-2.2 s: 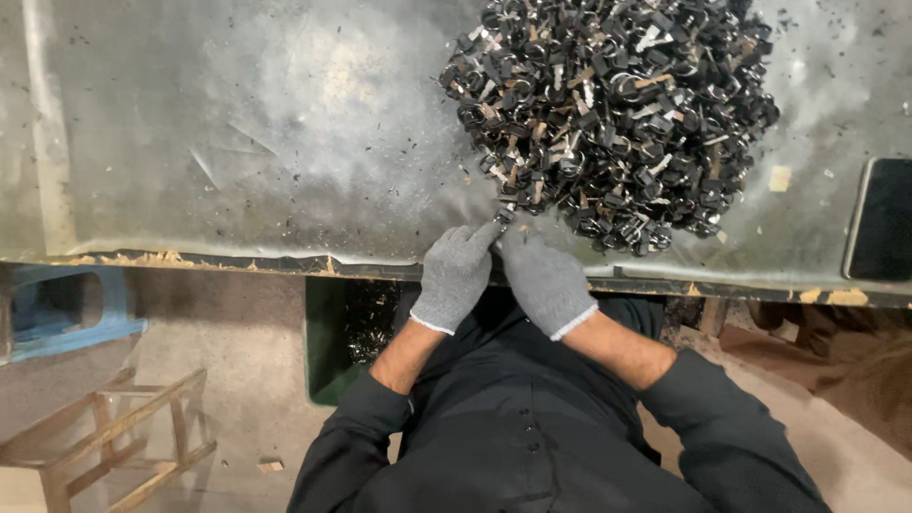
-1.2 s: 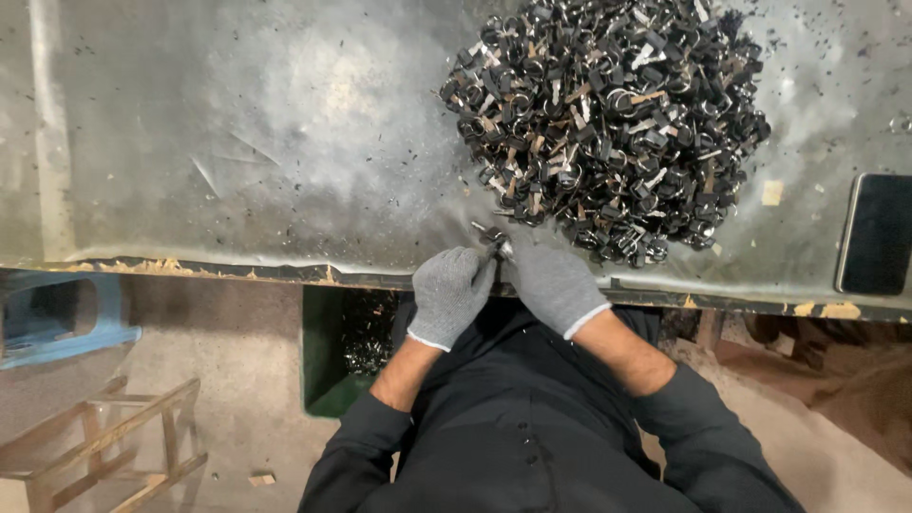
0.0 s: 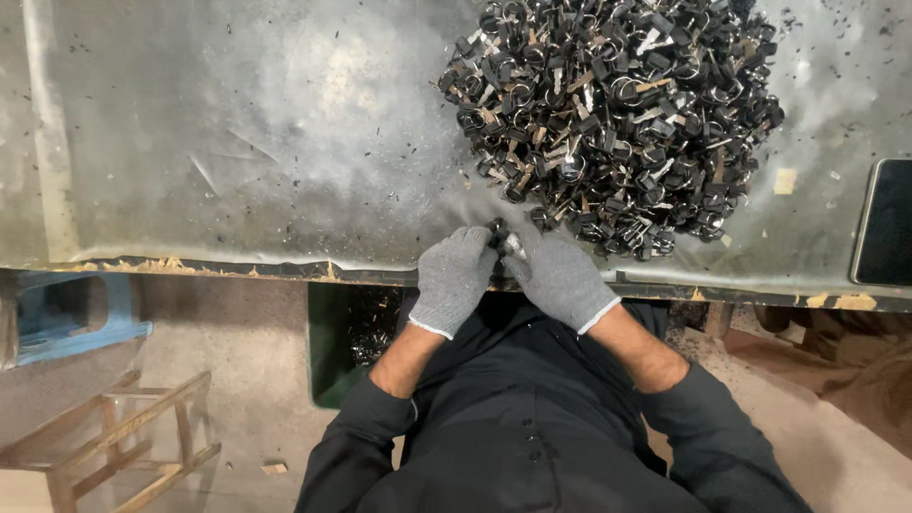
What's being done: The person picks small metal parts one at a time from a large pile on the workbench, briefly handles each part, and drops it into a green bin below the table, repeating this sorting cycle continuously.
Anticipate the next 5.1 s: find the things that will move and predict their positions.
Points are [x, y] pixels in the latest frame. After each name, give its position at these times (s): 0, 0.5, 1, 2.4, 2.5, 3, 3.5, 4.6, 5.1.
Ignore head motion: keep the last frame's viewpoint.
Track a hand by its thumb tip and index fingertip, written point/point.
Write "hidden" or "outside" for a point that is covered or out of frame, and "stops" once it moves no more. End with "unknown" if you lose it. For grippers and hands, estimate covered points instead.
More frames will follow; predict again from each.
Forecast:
left hand: [489, 252]/[485, 240] [495, 245]/[486, 222] [481, 243]/[486, 231] [486, 248]/[489, 237] [489, 248]/[490, 239] [489, 246]/[488, 239] [483, 235]/[477, 203] [478, 256]/[467, 265] [484, 240]/[477, 218]
right hand: [512, 261]/[513, 206] [532, 254]/[530, 232] [508, 241]/[511, 212] [523, 245]/[514, 202] [521, 242]/[522, 214] [519, 241]/[519, 208] [517, 254]/[519, 216] [512, 268]/[520, 249] [522, 254]/[536, 252]

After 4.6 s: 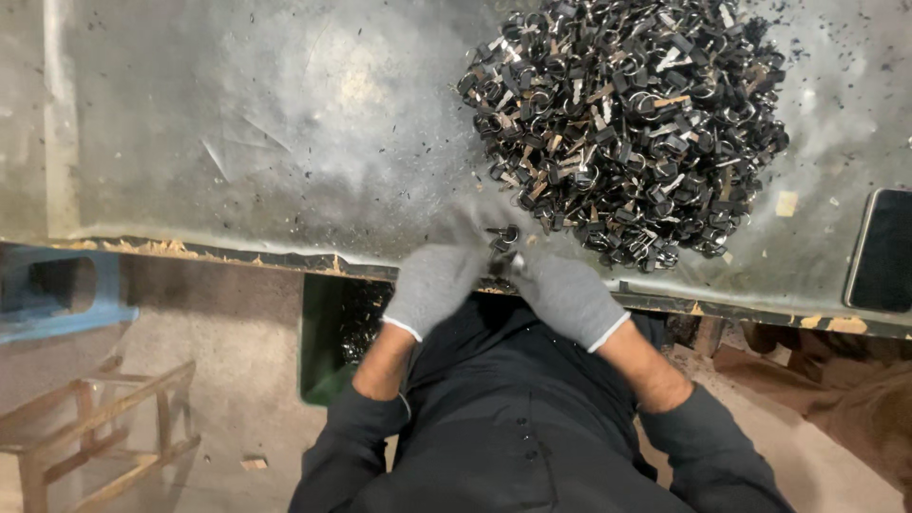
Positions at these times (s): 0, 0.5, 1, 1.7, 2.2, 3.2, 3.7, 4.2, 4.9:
small metal trimming tool: [517, 262] [523, 251] [517, 241] [515, 251] [511, 246] [521, 262] [540, 252] [522, 270] [541, 234]
left hand: [483, 260]/[471, 268] [489, 244]/[484, 222] [491, 248]/[494, 236] [490, 243]/[482, 245] [495, 256]/[485, 257] [528, 220]/[531, 203] [506, 254]/[512, 226] [519, 256]/[508, 233] [501, 240]/[520, 223]
right hand: [516, 274]/[525, 255] [526, 261]/[539, 259] [516, 250]/[530, 234] [523, 262]/[537, 238] [508, 267]/[519, 244] [524, 284]/[535, 270] [530, 270]/[545, 249] [524, 288]/[535, 269] [540, 253]/[553, 240]

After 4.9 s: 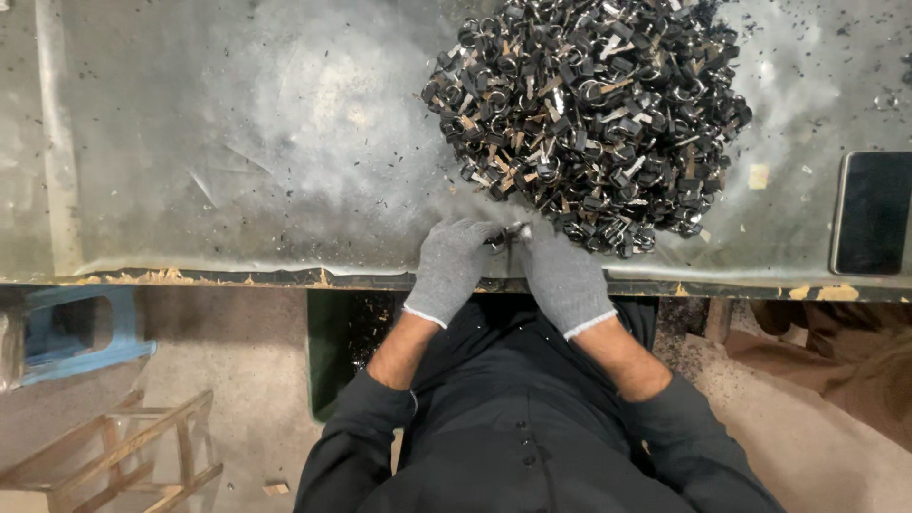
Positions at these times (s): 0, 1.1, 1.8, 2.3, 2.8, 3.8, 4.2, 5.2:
small metal trimming tool: [524, 232] [510, 252] [505, 247] [507, 246] [507, 244] [501, 245] [520, 247] [503, 266]
black-headed keys on a ring: [504, 235] [498, 230] [499, 231] [503, 233] [495, 226] [495, 217] [504, 236] hidden
left hand: [485, 242]/[501, 224] [484, 255]/[482, 242] [492, 252]/[493, 243] [491, 249]/[491, 245] [492, 257]/[491, 243] [481, 257]/[495, 232] [486, 256]/[482, 245] [473, 232]/[470, 215]
right hand: [524, 251]/[537, 237] [508, 265]/[507, 239] [523, 254]/[522, 241] [516, 251]/[528, 229] [515, 249]/[523, 215] [516, 256]/[515, 230] [531, 264]/[533, 223] [506, 284]/[513, 261]

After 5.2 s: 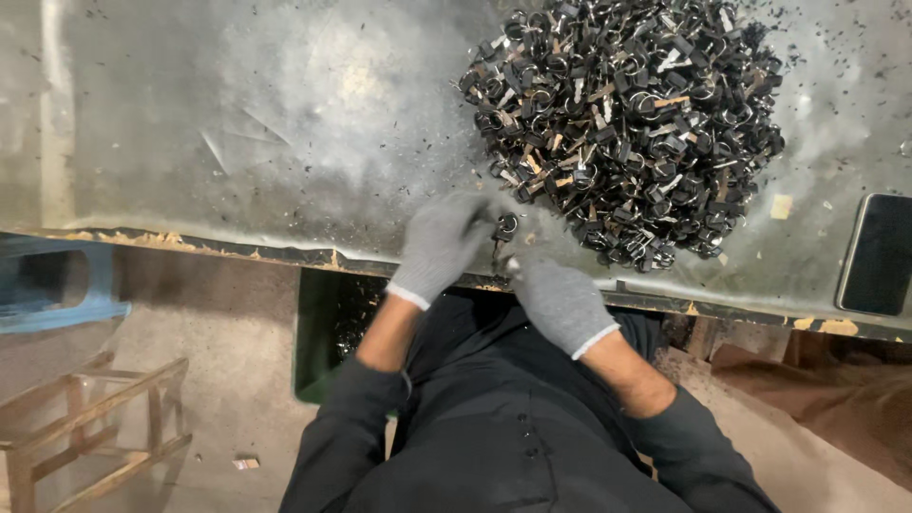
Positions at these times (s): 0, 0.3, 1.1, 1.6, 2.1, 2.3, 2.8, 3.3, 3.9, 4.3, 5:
small metal trimming tool: [512, 265] [545, 237] [514, 239] [516, 247] [518, 255] [511, 251] [516, 247] [515, 249] [526, 242] [519, 238] [516, 235]
black-headed keys on a ring: hidden hidden hidden hidden hidden hidden hidden [490, 169] [513, 218] stops
left hand: [489, 228]/[487, 210] [501, 242]/[499, 225] [497, 247]/[497, 241] [488, 248]/[501, 226] [494, 251]/[489, 246] [493, 255]/[484, 254] [479, 259]/[467, 256] [500, 181]/[484, 174] [493, 246]/[503, 227] stops
right hand: [513, 284]/[521, 261] [536, 252]/[549, 238] [520, 250]/[527, 232] [526, 254]/[528, 208] [526, 266]/[536, 261] [525, 257]/[530, 247] [516, 264]/[530, 238] [509, 259]/[518, 212] [522, 255]/[530, 236] [524, 245]/[529, 212] [528, 245]/[526, 223]

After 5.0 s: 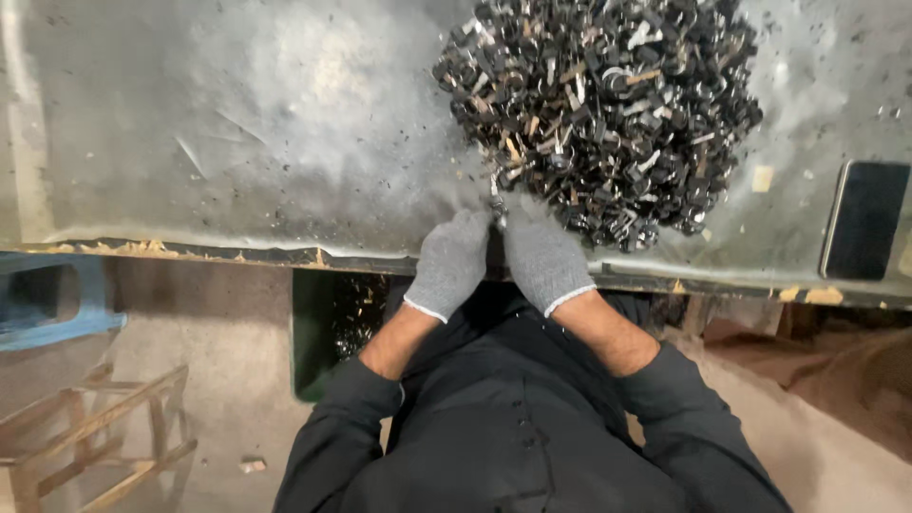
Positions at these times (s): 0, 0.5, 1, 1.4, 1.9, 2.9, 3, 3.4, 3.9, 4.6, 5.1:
small metal trimming tool: [502, 224] [504, 229] [507, 234] [509, 238] [490, 269] [500, 233] [501, 229] [507, 235] [507, 230] [512, 235] [515, 238]
black-headed keys on a ring: [496, 204] [494, 198] [504, 222] [500, 227] hidden hidden hidden hidden hidden hidden hidden
left hand: [480, 237]/[486, 222] [476, 236]/[494, 212] [487, 240]/[475, 240] [490, 245]/[482, 246] [496, 227]/[495, 208] [483, 235]/[482, 226] [487, 234]/[485, 225] [485, 236]/[487, 225] [485, 241]/[486, 224] [477, 238]/[483, 204] [482, 241]/[478, 236]
right hand: [514, 233]/[511, 211] [510, 236]/[515, 194] [519, 250]/[522, 233] [511, 242]/[515, 204] [498, 280]/[509, 256] [511, 235]/[524, 233] [507, 237]/[515, 225] [510, 241]/[510, 205] [512, 244]/[508, 199] [510, 236]/[504, 190] [524, 252]/[527, 230]

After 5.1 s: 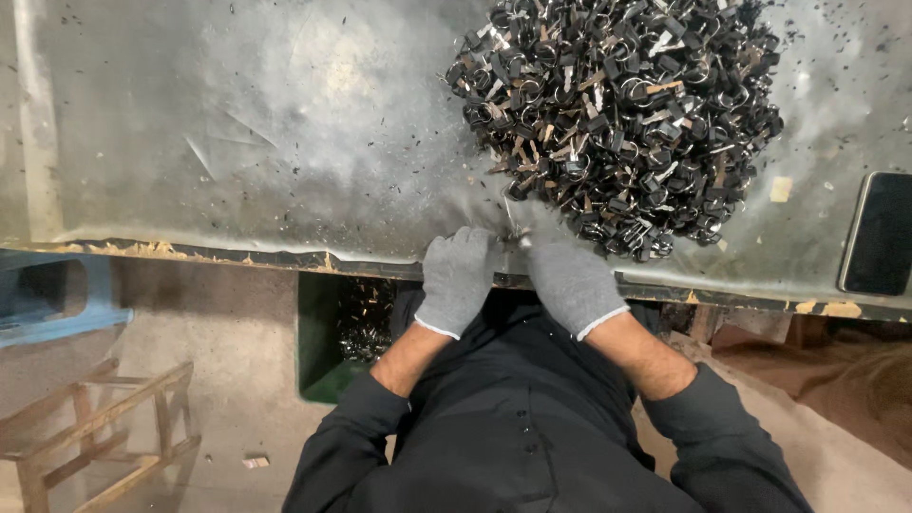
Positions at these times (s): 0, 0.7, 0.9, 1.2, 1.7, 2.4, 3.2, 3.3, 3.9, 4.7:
small metal trimming tool: [524, 244] [524, 239] [516, 246] [503, 256] [506, 237] [526, 247] [511, 235] [516, 233] [513, 239] [510, 242]
black-headed keys on a ring: hidden hidden hidden hidden hidden [491, 189] [511, 213] [511, 214] [512, 211] [514, 220]
left hand: [491, 246]/[488, 241] [494, 246]/[486, 249] [490, 257]/[486, 254] [489, 262]/[486, 258] [492, 245]/[488, 242] [497, 199]/[481, 194] [495, 238]/[494, 227] [493, 241]/[493, 230] [490, 242]/[502, 216] [499, 248]/[498, 242]
right hand: [533, 257]/[536, 235] [533, 259]/[537, 230] [526, 264]/[526, 245] [514, 263]/[521, 245] [515, 244]/[522, 222] [521, 262]/[535, 243] [522, 240]/[528, 219] [527, 244]/[530, 233] [522, 251]/[530, 242] [514, 249]/[526, 238]

